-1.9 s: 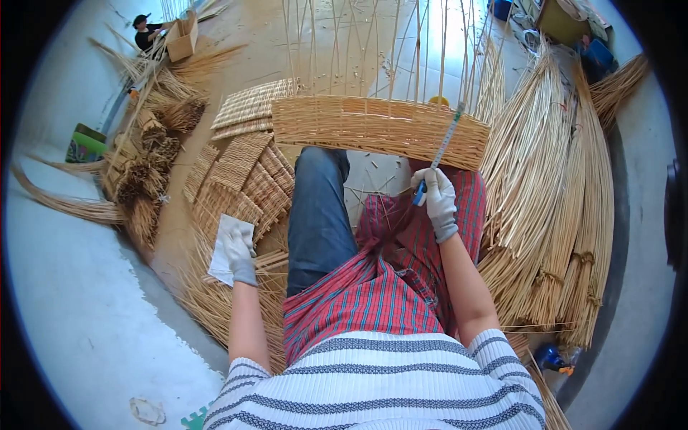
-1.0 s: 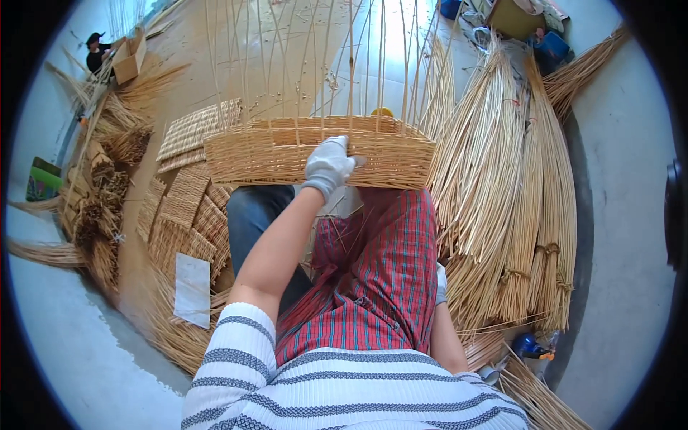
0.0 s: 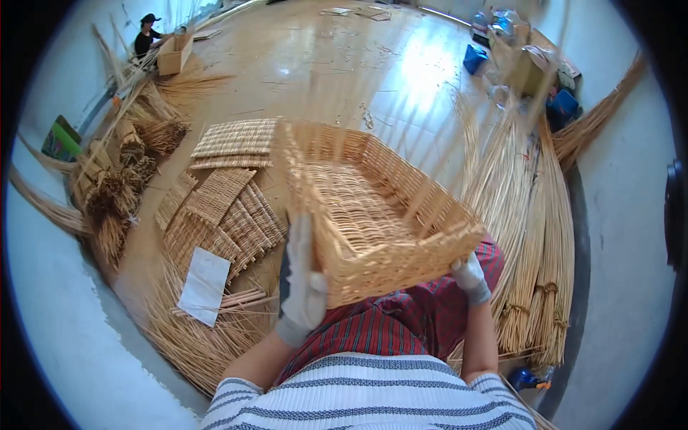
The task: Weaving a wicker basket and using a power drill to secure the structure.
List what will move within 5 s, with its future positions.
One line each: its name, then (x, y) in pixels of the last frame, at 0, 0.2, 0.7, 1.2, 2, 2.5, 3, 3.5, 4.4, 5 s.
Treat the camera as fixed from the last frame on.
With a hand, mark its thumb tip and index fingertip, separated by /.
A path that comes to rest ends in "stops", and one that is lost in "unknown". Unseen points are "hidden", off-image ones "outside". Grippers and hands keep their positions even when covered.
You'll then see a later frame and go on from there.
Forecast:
rectangular wicker basket: (371, 215) (404, 211) (377, 225) (376, 168) (375, 175) (375, 175) (375, 175) (375, 175) (362, 187) (365, 197)
teal and black cordless drill: hidden hidden (450, 402) (450, 402) (450, 402) (453, 408) (464, 404) (467, 318) (437, 256) (432, 257)
left hand: (328, 272)/(303, 212) (386, 255)/(352, 194) (327, 274)/(312, 259) (337, 204)/(328, 202) (358, 306)/(364, 298) (343, 296)/(346, 289) (404, 259)/(417, 247) (466, 310)/(459, 292) (386, 230)/(381, 232) (381, 236)/(380, 240)
right hand: (455, 264)/(451, 241) (462, 262)/(464, 245) (418, 284)/(431, 258) (412, 216)/(422, 208) (435, 333)/(440, 322) (449, 391)/(463, 390) (472, 400)/(482, 396) (477, 319)/(476, 302) (422, 255)/(424, 257) (417, 259)/(416, 250)

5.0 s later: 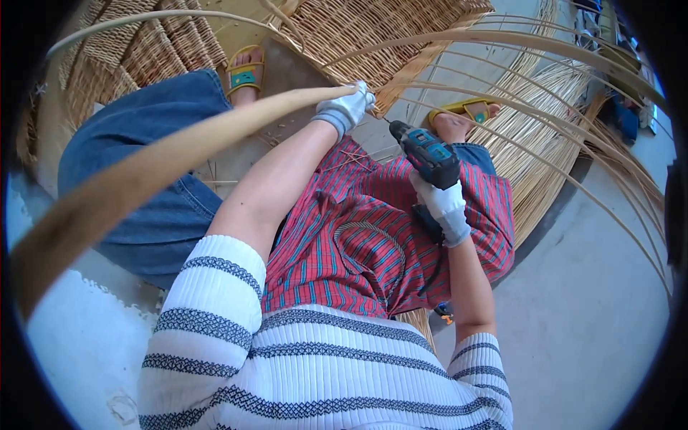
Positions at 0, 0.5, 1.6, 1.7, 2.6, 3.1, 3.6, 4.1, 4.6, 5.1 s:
rectangular wicker basket: (371, 32) (371, 36) (376, 40) (378, 41) (416, 13) outside (424, 13) (418, 23) (417, 33) (416, 30)
teal and black cordless drill: (428, 163) (427, 164) (418, 165) (415, 166) (469, 213) (608, 213) (501, 187) (427, 158) (418, 164) (414, 148)
left hand: (371, 99)/(367, 101) (372, 103)/(369, 105) (375, 106)/(368, 105) (375, 106)/(368, 104) (423, 98)/(438, 86) (329, 30)/(346, 15) (346, 65)/(355, 61) (364, 75)/(370, 55) (372, 97)/(372, 74) (372, 96)/(375, 74)
right hand: (414, 175)/(416, 157) (414, 174)/(417, 161) (406, 172)/(410, 163) (405, 173)/(409, 162) (456, 213)/(456, 203) (512, 177)/(532, 137) (475, 192)/(472, 186) (409, 168)/(411, 163) (399, 175)/(406, 159) (396, 164)/(402, 148)

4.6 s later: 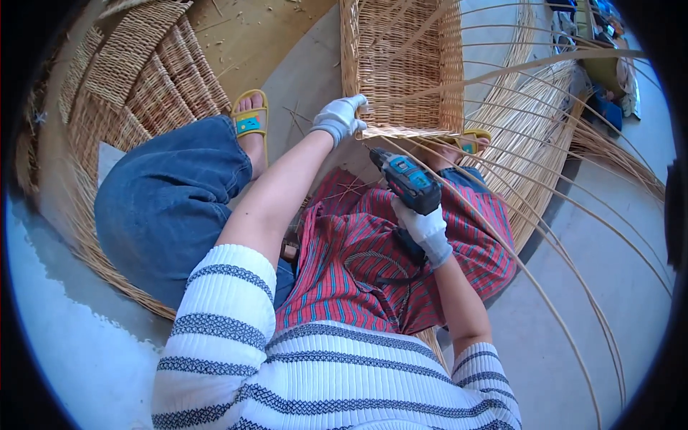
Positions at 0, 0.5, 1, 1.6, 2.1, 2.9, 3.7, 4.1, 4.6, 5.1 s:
rectangular wicker basket: (403, 64) (402, 62) (402, 60) (401, 57) (401, 57) (373, 52) (449, 17) (448, 26) (439, 53) (415, 55)
teal and black cordless drill: (410, 189) (405, 175) (407, 174) (406, 169) (403, 168) (428, 224) (449, 223) (436, 216) (412, 199) (436, 199)
left hand: (364, 128)/(362, 106) (364, 127)/(365, 106) (365, 129)/(365, 104) (368, 130)/(366, 108) (367, 129)/(367, 107) (337, 113)/(336, 112) (375, 9)/outside (367, 6)/(380, 1) (379, 114)/(398, 107) (384, 116)/(382, 109)
right hand: (394, 202)/(399, 187) (391, 192)/(394, 177) (393, 186)/(395, 186) (392, 186)/(392, 173) (389, 182)/(388, 168) (409, 241)/(406, 223) (428, 233)/(438, 213) (413, 227)/(419, 207) (401, 210)/(400, 208) (417, 203)/(418, 208)

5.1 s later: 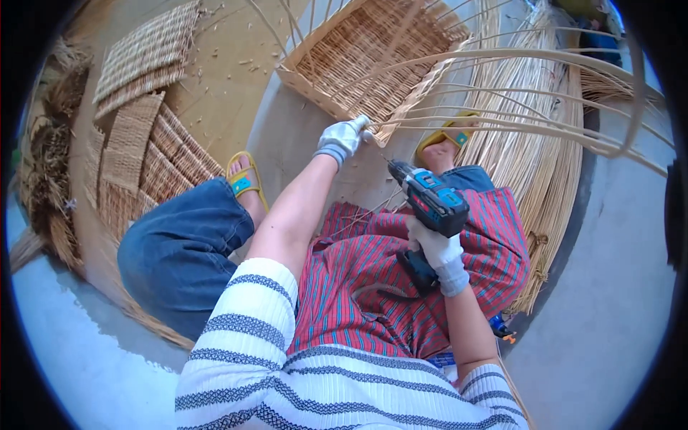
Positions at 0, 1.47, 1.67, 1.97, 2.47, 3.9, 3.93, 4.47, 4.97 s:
rectangular wicker basket: (374, 64) (366, 62) (367, 68) (365, 73) (363, 81) (364, 85) (364, 86) (363, 83) (337, 92)
teal and black cordless drill: (430, 209) (539, 114) (565, 132) (587, 148) (418, 219) (414, 199) (413, 200) (407, 194) (422, 241)
left hand: (368, 137)/(364, 131) (356, 156)/(346, 147) (356, 158)/(349, 151) (363, 158)/(356, 152) (366, 159)/(358, 149) (366, 161)/(357, 153) (366, 161)/(357, 153) (367, 160)/(358, 152) (365, 180)/(358, 173)
right hand: (410, 219)/(412, 224) (545, 163)/(541, 159) (551, 174)/(555, 176) (576, 161)/(575, 171) (406, 235)/(413, 215) (401, 216)/(400, 200) (401, 215)/(400, 200) (394, 208)/(396, 200) (397, 260)/(397, 246)

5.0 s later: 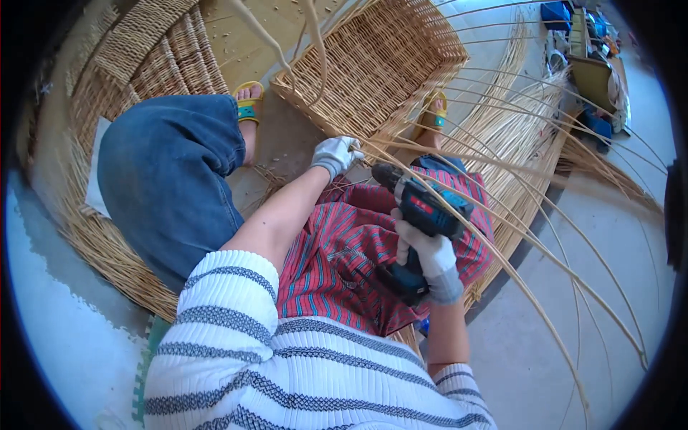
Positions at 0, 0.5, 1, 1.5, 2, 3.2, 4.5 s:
rectangular wicker basket: (371, 73) (397, 51) (406, 61) (398, 62) (385, 67) (384, 68) (402, 68)
teal and black cordless drill: (424, 217) (426, 200) (398, 180) (394, 176) (388, 190) (381, 178) (435, 359)
left hand: (363, 156)/(356, 148) (312, 86)/(317, 87) (355, 105)/(336, 108) (354, 123)/(340, 122) (352, 143)/(340, 141) (353, 143)/(342, 142) (401, 220)/(385, 231)
right hand: (401, 226)/(398, 216) (406, 212)/(407, 204) (382, 189)/(385, 174) (380, 190)/(382, 171) (374, 204)/(377, 189) (369, 187)/(371, 174) (409, 359)/(429, 348)

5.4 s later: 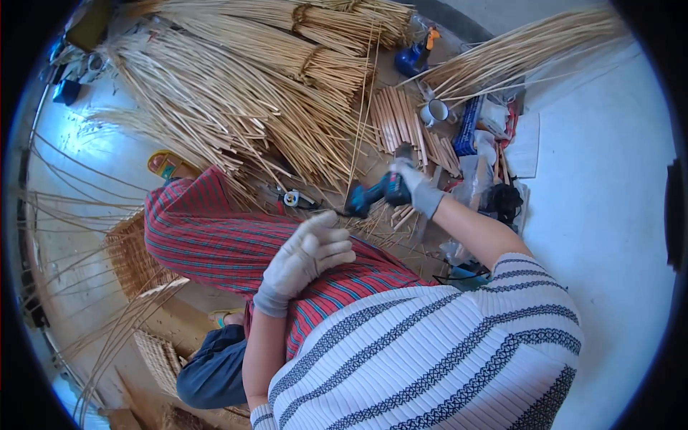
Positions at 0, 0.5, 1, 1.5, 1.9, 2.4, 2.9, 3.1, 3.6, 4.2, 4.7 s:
teal and black cordless drill: (387, 187) (422, 155) hidden hidden hidden hidden hidden hidden hidden hidden hidden
left hand: (313, 238)/(334, 215) (303, 223)/(324, 204) (282, 296)/(289, 252) (283, 391)/(276, 385) (386, 337)/(383, 334) (368, 348)/(371, 349) (374, 340)/(377, 339) (369, 339)/(372, 340) (412, 356)/(419, 358) (394, 347)/(402, 350) (405, 345)/(405, 343)
right hand: (390, 166)/(391, 169) (417, 148)/(424, 149) (391, 114)/(389, 103) (304, 397)/(301, 396) (312, 391)/(311, 389) (308, 388)/(308, 385) stops

